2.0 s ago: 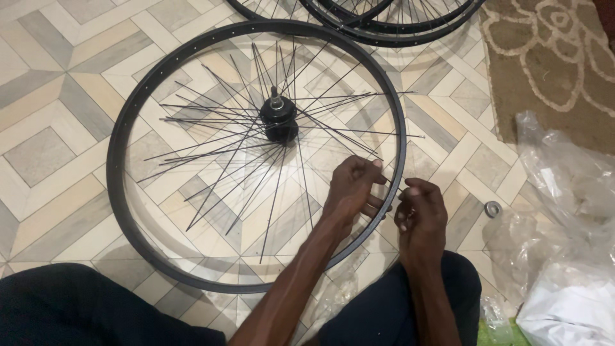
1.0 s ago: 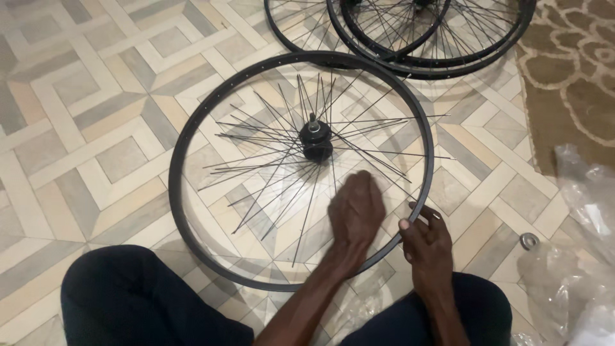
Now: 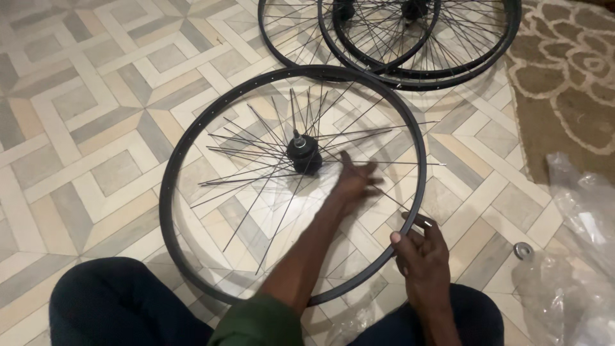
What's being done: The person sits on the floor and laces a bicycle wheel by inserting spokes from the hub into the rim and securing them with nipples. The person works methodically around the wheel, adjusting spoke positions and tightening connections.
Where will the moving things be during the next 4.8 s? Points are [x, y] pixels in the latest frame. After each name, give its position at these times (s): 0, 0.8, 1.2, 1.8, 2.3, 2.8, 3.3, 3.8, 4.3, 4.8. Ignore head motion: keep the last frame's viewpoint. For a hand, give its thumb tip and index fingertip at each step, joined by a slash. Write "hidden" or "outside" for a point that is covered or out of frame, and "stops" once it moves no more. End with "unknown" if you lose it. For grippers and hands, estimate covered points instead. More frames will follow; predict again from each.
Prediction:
left hand: [376, 161]/[338, 155] [283, 170]/[286, 154] [271, 171]/[270, 170] [300, 185]/[293, 179] [294, 185]/[297, 185] [295, 210]/[294, 200] [274, 161]/[276, 148] [274, 175]/[275, 174] [310, 197]/[295, 188] [316, 199]/[328, 191]

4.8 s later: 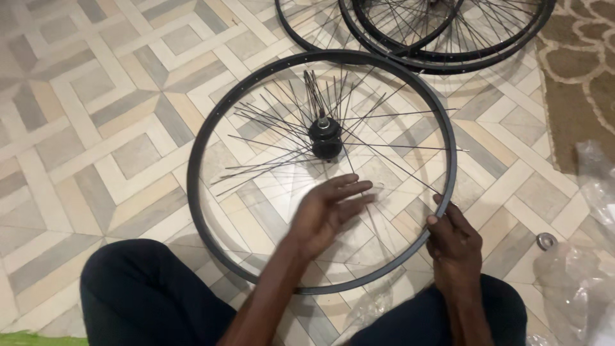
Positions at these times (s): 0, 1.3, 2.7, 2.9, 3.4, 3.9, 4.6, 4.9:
partly laced black bicycle wheel: [322, 170] [317, 164] [303, 168] [303, 167] [303, 169] [304, 171] [306, 169] [318, 167]
left hand: [343, 185]/[353, 177] [414, 173]/[412, 183] [422, 191]/[414, 199] [422, 190]/[414, 198] [411, 180]/[416, 199] [414, 185]/[415, 205] [399, 218]/[398, 217] [427, 195]/[423, 200]
right hand: [429, 217]/[433, 200] [472, 211]/[458, 214] [449, 203]/[434, 202] [446, 207]/[438, 203] [451, 206]/[438, 201] [461, 204]/[429, 207] [454, 202]/[428, 204] [461, 221]/[460, 207]

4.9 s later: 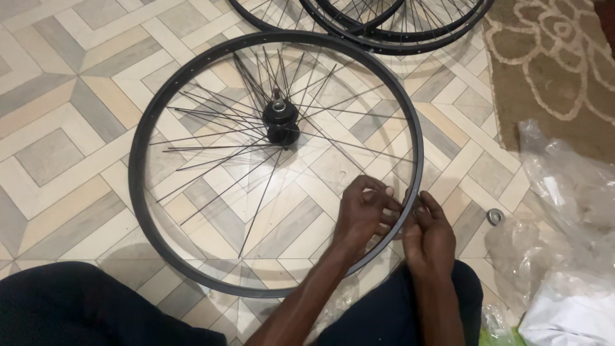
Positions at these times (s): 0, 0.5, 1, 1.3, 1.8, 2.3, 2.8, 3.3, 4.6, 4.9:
left hand: [390, 188]/[386, 192] [393, 186]/[386, 189] [391, 190]/[383, 192] [384, 186]/[377, 187] [387, 188]/[376, 189] stops
right hand: [423, 209]/[421, 195] [421, 205]/[417, 199] [409, 213]/[409, 206] [410, 211]/[407, 204] [404, 214]/[404, 206] [404, 215]/[406, 208] [404, 219]/[405, 210] [402, 219]/[403, 210] [400, 218]/[400, 211] [405, 207]/[400, 203]

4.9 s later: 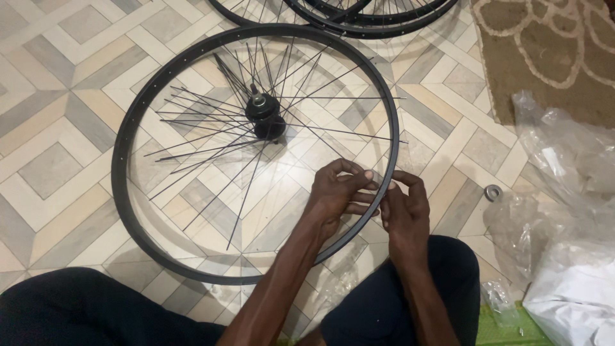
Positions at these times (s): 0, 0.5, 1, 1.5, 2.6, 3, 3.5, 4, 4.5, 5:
left hand: [370, 172]/[362, 174] [370, 169]/[363, 172] [371, 174]/[361, 175] [362, 166]/[360, 171] [375, 188]/[379, 167] [378, 184]/[386, 154] [376, 181]/[386, 147] [269, 141]/[263, 120] [250, 129]/[242, 118] [285, 156]/[283, 152]
right hand: [391, 186]/[387, 182] [389, 194]/[391, 187] [390, 190]/[392, 186] [398, 196]/[401, 185] [387, 205]/[385, 191] [386, 198]/[390, 188] [388, 200]/[391, 190] [388, 190]/[389, 190] [384, 192]/[385, 192] [383, 187]/[384, 189]

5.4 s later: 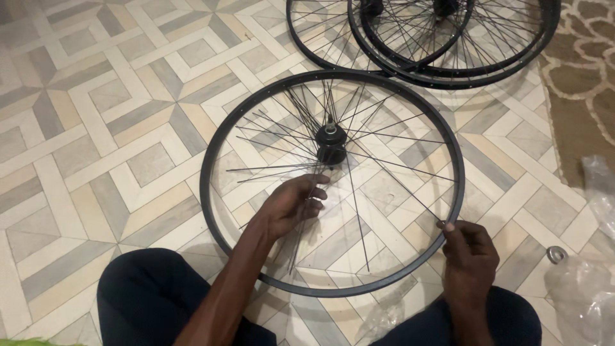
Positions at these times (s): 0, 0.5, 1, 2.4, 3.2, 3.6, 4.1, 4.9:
left hand: [313, 184]/[324, 183] [374, 224]/[352, 201] [422, 223]/[413, 227] [434, 207]/[425, 209] [433, 208]/[423, 209] [434, 210]/[424, 211] [437, 209]/[425, 210] [450, 224]/[449, 205]
right hand: [448, 226]/[450, 225] [448, 224]/[449, 225] [455, 222]/[460, 214] [472, 233]/[466, 225] [456, 238]/[458, 234] [454, 239]/[457, 234] [453, 234]/[458, 229] [453, 236]/[453, 228]

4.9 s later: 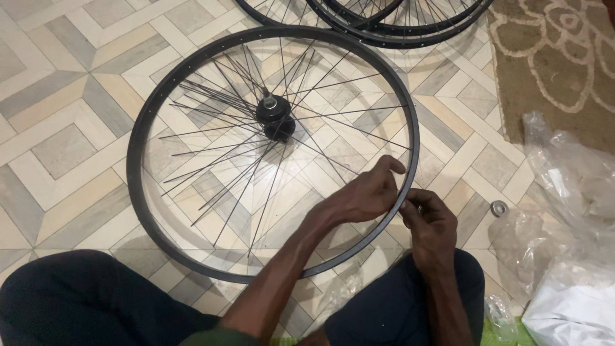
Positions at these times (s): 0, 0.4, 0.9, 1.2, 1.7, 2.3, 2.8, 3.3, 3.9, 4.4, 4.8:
left hand: [398, 193]/[398, 173] [396, 184]/[396, 163] [399, 191]/[400, 158] [396, 192]/[402, 162] [398, 185]/[397, 164] [355, 205]/[342, 198] [391, 176]/[381, 181] [385, 180]/[380, 184] [382, 181]/[377, 186] stops
right hand: [403, 203]/[402, 196] [402, 204]/[401, 194] [401, 203]/[402, 196] [401, 204]/[402, 197] [400, 204]/[400, 197] [400, 203]/[399, 199] [433, 199]/[428, 194] [423, 197]/[414, 192] [399, 210]/[403, 205] stops

